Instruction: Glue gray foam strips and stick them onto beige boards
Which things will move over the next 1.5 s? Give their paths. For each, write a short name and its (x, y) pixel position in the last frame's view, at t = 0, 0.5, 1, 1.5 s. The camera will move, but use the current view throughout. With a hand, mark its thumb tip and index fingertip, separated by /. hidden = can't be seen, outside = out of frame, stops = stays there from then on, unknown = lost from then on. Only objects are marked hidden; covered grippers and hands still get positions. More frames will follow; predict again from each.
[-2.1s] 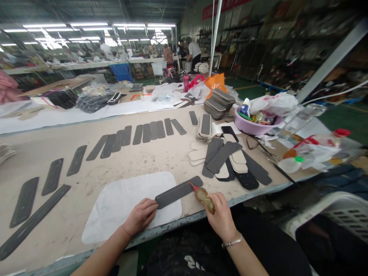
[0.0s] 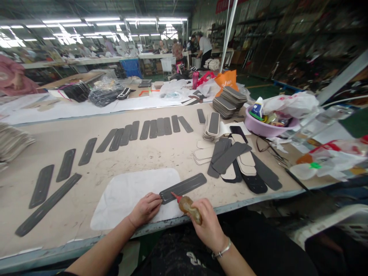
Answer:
glue squeeze bottle with red nozzle: (189, 208) (208, 199) (218, 193) (221, 195)
right hand: (193, 213)/(191, 209) (212, 204)/(211, 199) (220, 196)/(222, 192) (224, 199)/(226, 194)

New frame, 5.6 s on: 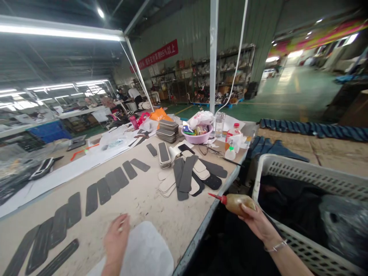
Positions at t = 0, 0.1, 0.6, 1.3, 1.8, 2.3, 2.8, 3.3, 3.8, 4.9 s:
glue squeeze bottle with red nozzle: (237, 204) (239, 205) (242, 207) (244, 209) (205, 234) (171, 264) (187, 236) (199, 217) (172, 260) (204, 222)
gray foam strip: hidden hidden (187, 175) (175, 223) (172, 234) stops
left hand: (147, 211)/(146, 207) (162, 206)/(162, 203) (186, 189)/(181, 186) (155, 240)/(155, 239) outside/(153, 274) outside outside stops
right hand: (243, 206)/(242, 198) (245, 206)/(243, 198) (250, 207)/(245, 198) (250, 210)/(246, 201) (209, 238)/(210, 223) (178, 264)/(176, 266) (193, 238)/(191, 237) (200, 220)/(201, 215) (178, 260)/(175, 256) (207, 226)/(207, 220)

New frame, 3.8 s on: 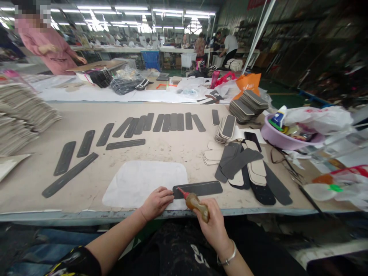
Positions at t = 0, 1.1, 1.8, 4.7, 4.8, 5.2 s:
glue squeeze bottle with red nozzle: (196, 205) (237, 212) (229, 208) hidden hidden (301, 275)
gray foam strip: (198, 189) (198, 189) (198, 189) (166, 135) stops
left hand: (171, 200)/(175, 199) (172, 200)/(176, 199) (171, 200)/(176, 198) (152, 138)/(152, 137) unknown
right hand: (200, 209)/(200, 206) (239, 217)/(242, 214) (231, 214)/(233, 208) unknown

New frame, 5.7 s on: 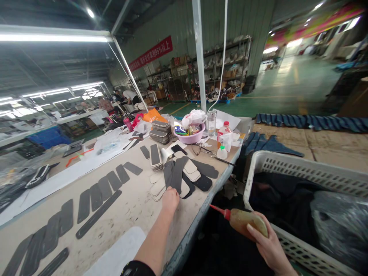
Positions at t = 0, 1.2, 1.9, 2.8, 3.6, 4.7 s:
glue squeeze bottle with red nozzle: (246, 223) (194, 241) outside (175, 230) outside (172, 240)
gray foam strip: (177, 175) (152, 245) (151, 245) (149, 248) (150, 246) (150, 245)
left hand: (176, 193)/(176, 196) outside outside outside outside outside
right hand: (249, 226)/(251, 214) (198, 245)/(200, 229) outside (179, 233)/(177, 228) outside (177, 245)/(174, 238)

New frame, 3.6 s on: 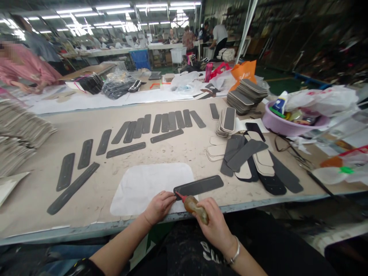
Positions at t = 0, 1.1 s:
glue squeeze bottle with red nozzle: (195, 208) (230, 203)
right hand: (199, 213)/(197, 209) (233, 210)/(234, 204)

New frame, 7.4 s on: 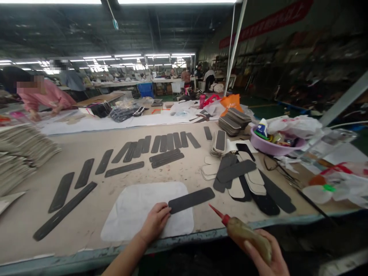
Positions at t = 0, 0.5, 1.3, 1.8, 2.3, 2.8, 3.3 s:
glue squeeze bottle with red nozzle: (246, 237) (188, 216) (219, 205) (202, 213) (189, 222) (215, 215) (200, 216)
right hand: (242, 240)/(248, 231) (193, 220)/(192, 217) (222, 209)/(222, 205) (205, 217)/(206, 213) (193, 227)/(191, 223) (219, 220)/(219, 215) (206, 222)/(205, 216)

